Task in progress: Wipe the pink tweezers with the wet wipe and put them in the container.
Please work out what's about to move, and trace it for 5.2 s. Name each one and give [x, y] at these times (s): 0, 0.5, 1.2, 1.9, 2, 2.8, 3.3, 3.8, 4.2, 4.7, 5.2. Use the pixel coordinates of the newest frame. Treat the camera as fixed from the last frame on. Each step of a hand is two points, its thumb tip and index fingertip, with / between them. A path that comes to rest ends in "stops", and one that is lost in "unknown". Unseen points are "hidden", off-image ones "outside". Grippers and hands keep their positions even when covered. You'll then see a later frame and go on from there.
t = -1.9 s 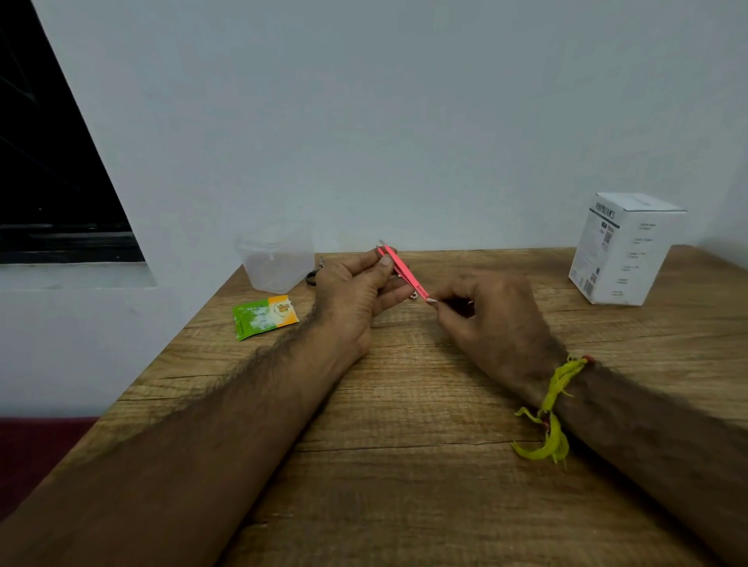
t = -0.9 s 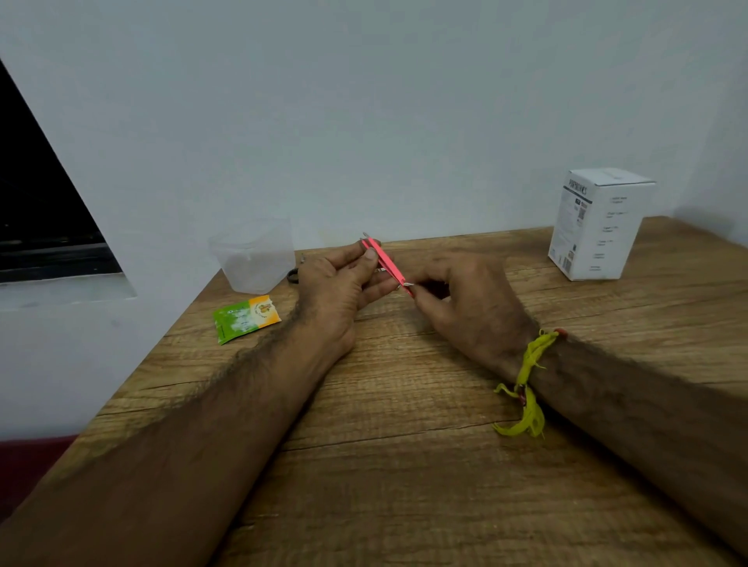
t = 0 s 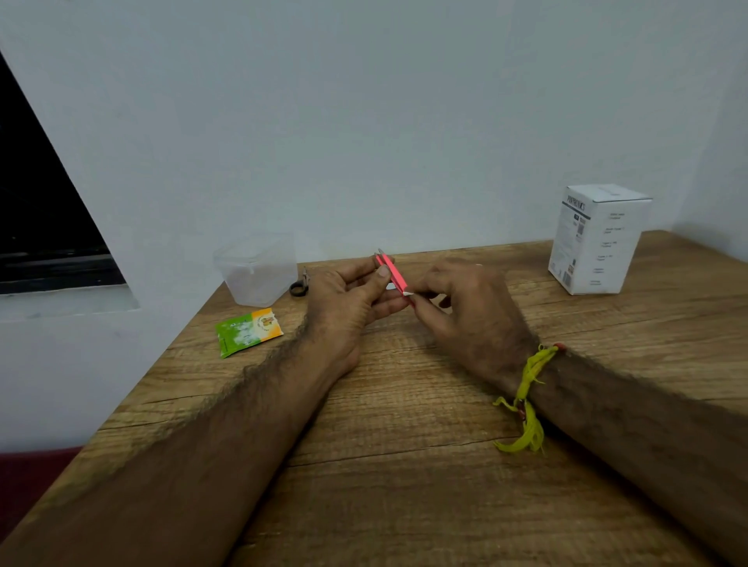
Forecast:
pink tweezers: [396, 277] [400, 279] [412, 293] [422, 305] [423, 305] [429, 311] [425, 311] [428, 309] [434, 308] [435, 316] [426, 312]
small white wet wipe: [408, 293] [407, 292] [412, 283] [417, 272] [415, 270] [425, 265] [425, 271] [425, 269] [432, 267] [426, 276] [427, 294]
left hand: [388, 274]/[391, 264] [393, 275]/[394, 267] [401, 278]/[404, 269] [414, 286]/[414, 276] [414, 286]/[415, 276] [419, 290]/[424, 278] [424, 289]/[426, 280] [430, 282]/[433, 273] [431, 287]/[433, 276] [412, 284]/[418, 286] [410, 274]/[405, 280]
right hand: [412, 296]/[402, 290] [412, 291]/[401, 286] [412, 283]/[404, 277] [418, 273]/[413, 270] [416, 273]/[411, 270] [424, 267]/[417, 269] [420, 275]/[416, 281] [421, 274]/[420, 283] [422, 266]/[429, 282] [417, 277]/[414, 295] [420, 283]/[417, 299]

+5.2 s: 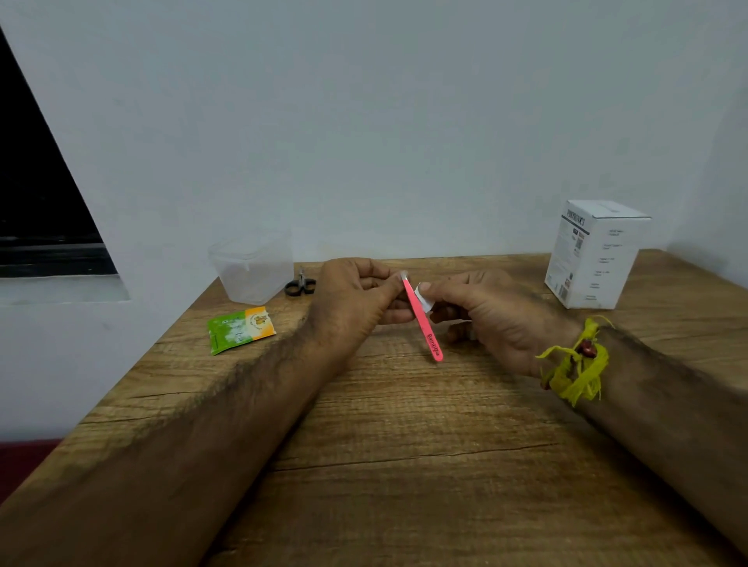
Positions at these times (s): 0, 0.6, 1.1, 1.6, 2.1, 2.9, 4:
pink tweezers: [422, 318] [416, 315] [412, 307] [401, 298] [403, 298] [420, 287] [408, 278]
small white wet wipe: [423, 300] [422, 304] [419, 299] [416, 308] [425, 291] [429, 294] [445, 277]
left hand: [407, 279]/[402, 285] [397, 275]/[393, 284] [386, 271]/[386, 278] [376, 265]/[376, 271] [379, 262]/[381, 265] [404, 272]/[401, 269] [405, 290]/[406, 279]
right hand: [417, 289]/[413, 305] [415, 295]/[415, 316] [415, 292]/[412, 309] [413, 301]/[414, 318] [422, 287]/[422, 300] [423, 293]/[418, 300] [447, 270]/[446, 271]

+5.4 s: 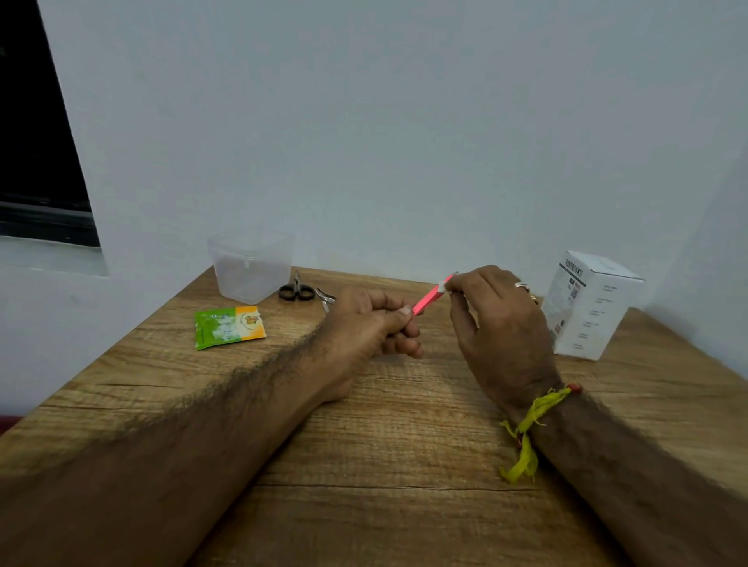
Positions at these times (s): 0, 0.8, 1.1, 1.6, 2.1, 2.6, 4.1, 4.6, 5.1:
pink tweezers: [428, 299] [425, 302] [420, 303] [424, 300] [424, 301] [425, 304] [430, 314] [420, 303] [439, 322]
small white wet wipe: [442, 288] [440, 297] [423, 310] [419, 313] [421, 314] [435, 308] [447, 312] [469, 288] [454, 286]
left hand: [407, 314]/[414, 317] [405, 315]/[412, 319] [398, 315]/[413, 318] [401, 313]/[411, 316] [405, 311]/[405, 300] [405, 311]/[413, 311] [412, 317]/[417, 321] [418, 306]/[425, 312] [440, 327]/[443, 321]
right hand: [460, 292]/[454, 287] [458, 304]/[451, 293] [447, 309]/[433, 301] [442, 310]/[433, 304] [441, 310]/[438, 307] [450, 304]/[448, 305] [458, 313]/[451, 309] [470, 291]/[477, 293] [463, 293]/[461, 291]

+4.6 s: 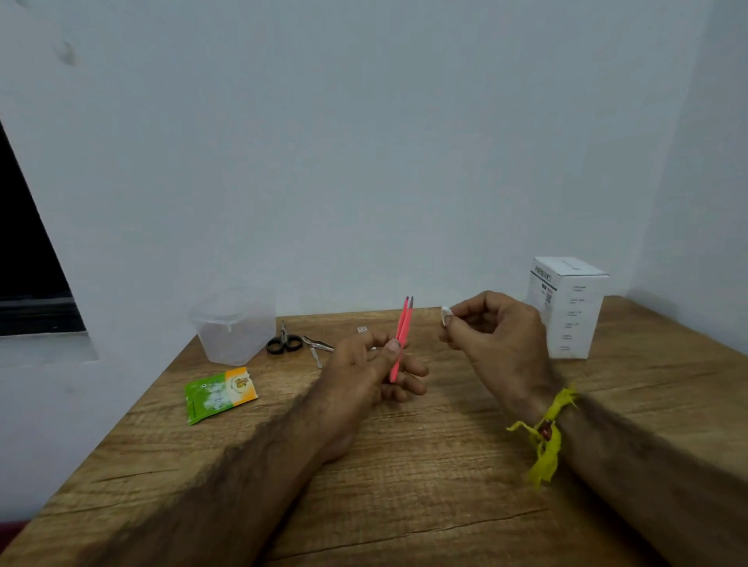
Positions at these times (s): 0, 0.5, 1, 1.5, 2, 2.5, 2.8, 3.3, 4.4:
pink tweezers: [401, 337] [422, 353] [422, 359] [419, 360] [416, 356] [415, 356] [416, 356] [417, 354] [420, 360]
small white wet wipe: [445, 313] [430, 315] [420, 316] [416, 322] [419, 327] [416, 331] [418, 328] [430, 314] [415, 320]
left hand: [399, 341]/[408, 344] [423, 359]/[425, 351] [428, 367]/[427, 359] [426, 368]/[427, 357] [420, 363]/[420, 355] [420, 362]/[422, 355] [422, 363]/[422, 354] [421, 360]/[419, 353] [426, 367]/[426, 358]
right hand: [447, 316]/[454, 317] [440, 320]/[437, 319] [430, 328]/[426, 323] [428, 332]/[427, 328] [426, 333]/[428, 334] [413, 343]/[417, 339] [417, 336]/[419, 337] [428, 319]/[437, 301] [427, 323]/[421, 320]

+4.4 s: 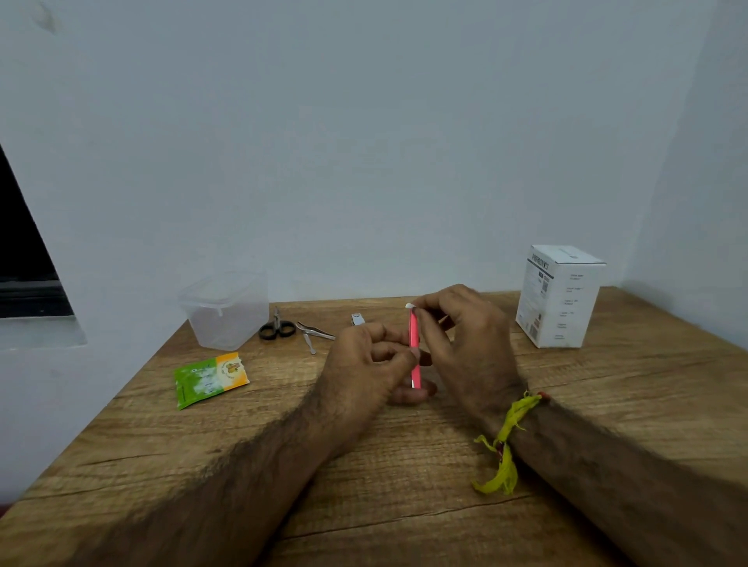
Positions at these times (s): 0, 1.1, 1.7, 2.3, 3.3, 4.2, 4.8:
pink tweezers: [415, 346] [410, 334] [403, 334] [400, 332] [390, 330] [381, 328] [378, 326]
small white wet wipe: [410, 306] [410, 310] [400, 316] [399, 320] [397, 334] [395, 345] [398, 356]
left hand: [421, 354]/[421, 345] [409, 340]/[414, 330] [407, 338]/[410, 336] [399, 336]/[406, 332] [380, 327]/[386, 324] [374, 325]/[382, 324] [372, 324]/[380, 323]
right hand: [422, 310]/[417, 306] [419, 315]/[414, 310] [413, 318]/[409, 315] [408, 326]/[401, 320] [403, 337]/[395, 333] [402, 348]/[393, 345] [406, 359]/[399, 357]

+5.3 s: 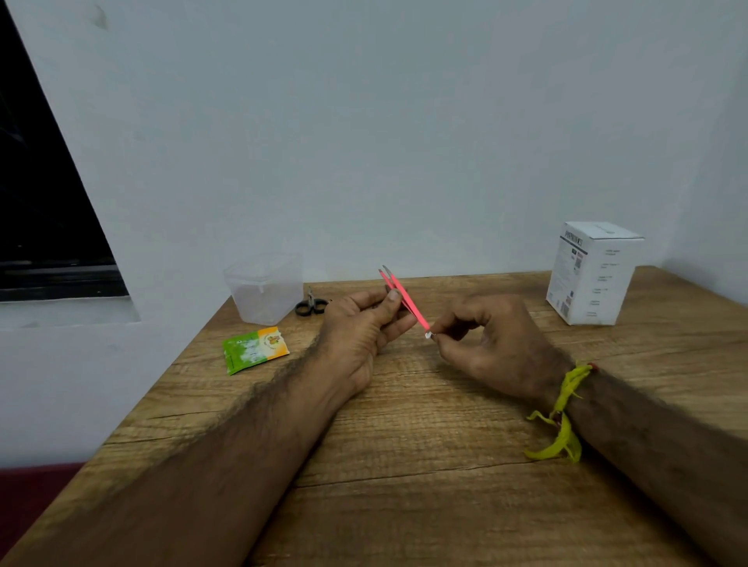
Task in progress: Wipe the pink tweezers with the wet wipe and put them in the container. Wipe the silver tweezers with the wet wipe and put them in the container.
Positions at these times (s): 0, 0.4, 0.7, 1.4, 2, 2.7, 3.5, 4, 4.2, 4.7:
pink tweezers: [406, 300] [408, 301] [415, 308] [427, 318] [440, 338] [429, 335] [359, 309] [265, 237] [264, 231] [268, 265]
small white wet wipe: [429, 336] [431, 326] [424, 325] [430, 304] [437, 293] [441, 289] [417, 288] [393, 273] [393, 276] [413, 264]
left hand: [400, 299]/[406, 296] [402, 301]/[408, 298] [408, 305]/[415, 303] [424, 317]/[426, 309] [437, 330]/[437, 325] [429, 326]/[429, 324] [363, 294]/[362, 290] [267, 224]/[264, 219] [262, 217]/[256, 219] [289, 248]/[271, 237]
right hand: [437, 337]/[433, 337] [431, 331]/[431, 333] [432, 326]/[431, 328] [436, 304]/[432, 299] [446, 294]/[442, 293] [446, 290]/[444, 293] [422, 291]/[419, 294] [399, 274]/[394, 274] [397, 276]/[392, 275] [417, 261]/[416, 264]

